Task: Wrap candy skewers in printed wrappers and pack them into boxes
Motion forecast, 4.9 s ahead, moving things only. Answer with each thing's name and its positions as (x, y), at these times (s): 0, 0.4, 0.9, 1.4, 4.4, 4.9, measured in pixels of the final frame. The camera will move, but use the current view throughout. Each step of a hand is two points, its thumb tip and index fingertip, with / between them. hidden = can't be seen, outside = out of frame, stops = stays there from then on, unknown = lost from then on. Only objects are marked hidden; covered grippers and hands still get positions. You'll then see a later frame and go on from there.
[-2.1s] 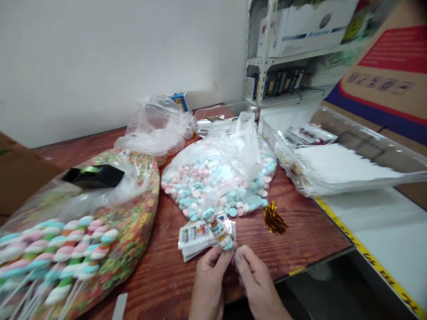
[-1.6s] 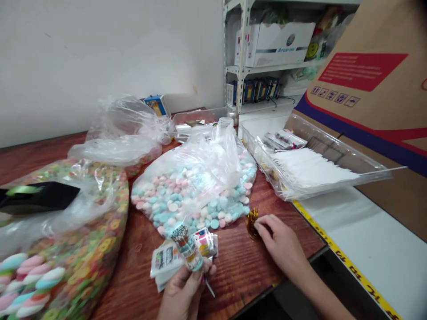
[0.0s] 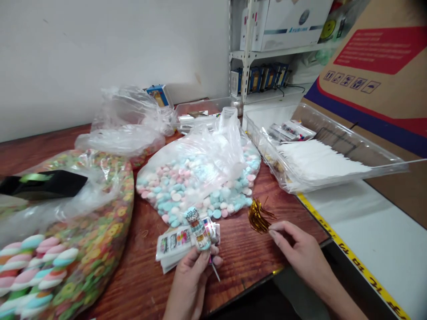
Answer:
wrapped candy skewer: (199, 231) (204, 232) (226, 236) (220, 232) hidden hidden
gold twist tie: (268, 228) (246, 238) (215, 252) (210, 256) hidden hidden
left hand: (210, 251)/(211, 248) (207, 252)/(210, 250) (207, 260)/(214, 257) (203, 266)/(207, 247) unknown
right hand: (273, 233)/(271, 233) (268, 254)/(270, 263) (218, 261)/(219, 271) (211, 268)/(213, 277) (201, 251)/(200, 245) (197, 242)/(195, 234)

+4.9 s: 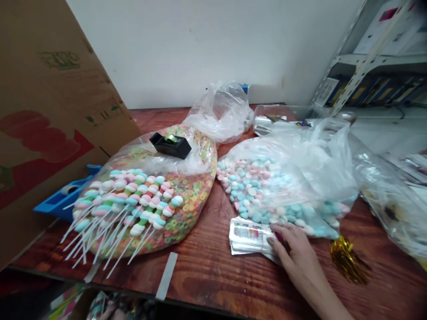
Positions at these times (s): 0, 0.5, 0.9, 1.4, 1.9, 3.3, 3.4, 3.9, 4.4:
clear printed wrapper: (252, 233) (258, 234) (301, 248) (304, 255) (309, 215) (274, 245) (281, 249) (277, 254) (276, 256)
clear printed wrapper: hidden hidden (285, 243) (276, 244) (268, 228) (264, 230) stops
right hand: (272, 237)/(269, 229) (279, 230)/(277, 235) (317, 258)/(310, 251) (312, 252)/(297, 229) (317, 227)/(303, 220) (325, 269)/(309, 248) (314, 274)/(304, 251) (305, 270)/(297, 255) (292, 268)/(283, 276)

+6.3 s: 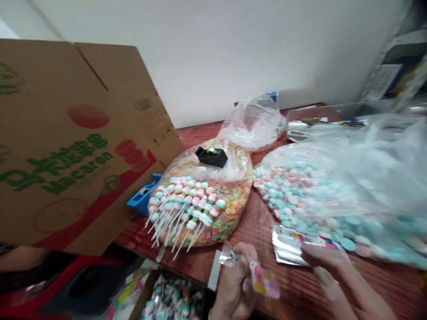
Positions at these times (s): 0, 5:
clear printed wrapper: (250, 271) (312, 240)
left hand: (246, 256)/(249, 267) (320, 239)/(330, 250)

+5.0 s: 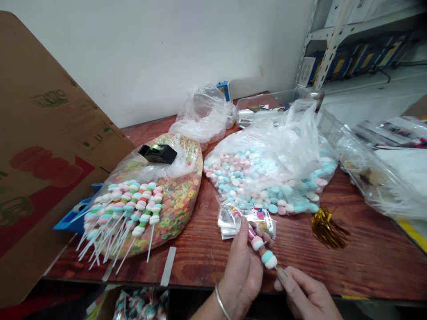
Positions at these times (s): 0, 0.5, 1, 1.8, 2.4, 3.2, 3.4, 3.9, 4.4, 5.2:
pastel marshmallow skewer: hidden (258, 248) (260, 245) (258, 245) (253, 236) (253, 236) (252, 238) (254, 238) stops
clear printed wrapper: (239, 220) (234, 219) (233, 218) (234, 220) (238, 219) (243, 225) (245, 229) (247, 230) (251, 225) (251, 230)
left hand: (244, 217)/(252, 224) (242, 214)/(249, 220) (242, 216)/(248, 217) (244, 217)/(250, 216) (249, 220)/(257, 220) (246, 216)/(244, 207) (241, 213)/(245, 215) (248, 218)/(255, 225) (253, 223)/(259, 219) (255, 222)/(259, 227)

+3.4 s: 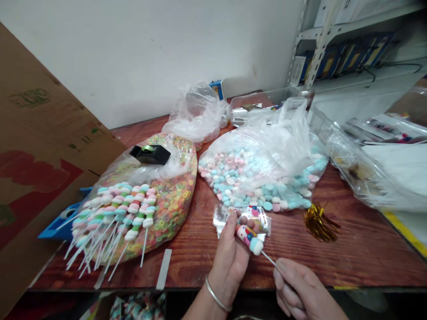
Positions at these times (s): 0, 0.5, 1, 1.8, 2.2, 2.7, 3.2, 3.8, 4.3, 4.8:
pastel marshmallow skewer: (248, 236) (249, 236) (253, 235) (252, 236) (252, 229) (252, 229) (254, 230) (258, 216) (263, 223) (260, 242)
clear printed wrapper: (240, 228) (242, 229) (246, 224) (246, 228) (247, 223) (248, 222) (250, 225) (259, 217) (263, 223) (260, 242)
left hand: (235, 212)/(240, 214) (243, 217)/(250, 224) (247, 221)/(253, 218) (249, 220)/(254, 225) (261, 233)/(255, 215) (246, 219)/(251, 215) (255, 224)/(260, 221) (268, 232)/(277, 231) (282, 245)/(290, 255) (284, 275)/(281, 250)
right hand: (277, 260)/(282, 291) (274, 259)/(271, 280) (270, 256)/(267, 277) (270, 263)/(266, 271) (278, 264)/(272, 266) (283, 266)/(276, 271) (280, 263)/(272, 266) (278, 249)/(268, 252) (284, 250)/(277, 243) (278, 263)/(266, 270)

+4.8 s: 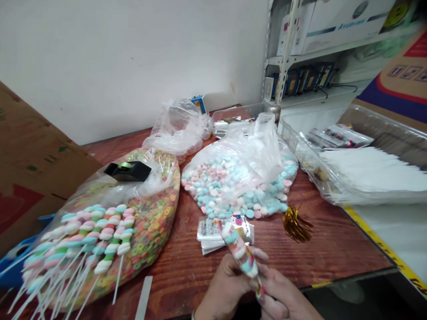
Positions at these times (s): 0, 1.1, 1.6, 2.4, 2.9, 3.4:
pastel marshmallow skewer: (242, 253) hidden hidden (257, 226) (254, 225) (245, 219)
clear printed wrapper: (242, 253) hidden hidden (257, 226) (254, 225) (245, 219)
gold twist tie: hidden (303, 214) (303, 209) (244, 232) (245, 239) (242, 236)
right hand: (258, 273)/(249, 282) (312, 220)/(306, 217) (313, 215)/(310, 222) (252, 251)/(252, 262) (249, 246)/(250, 256) (243, 242)/(242, 243)

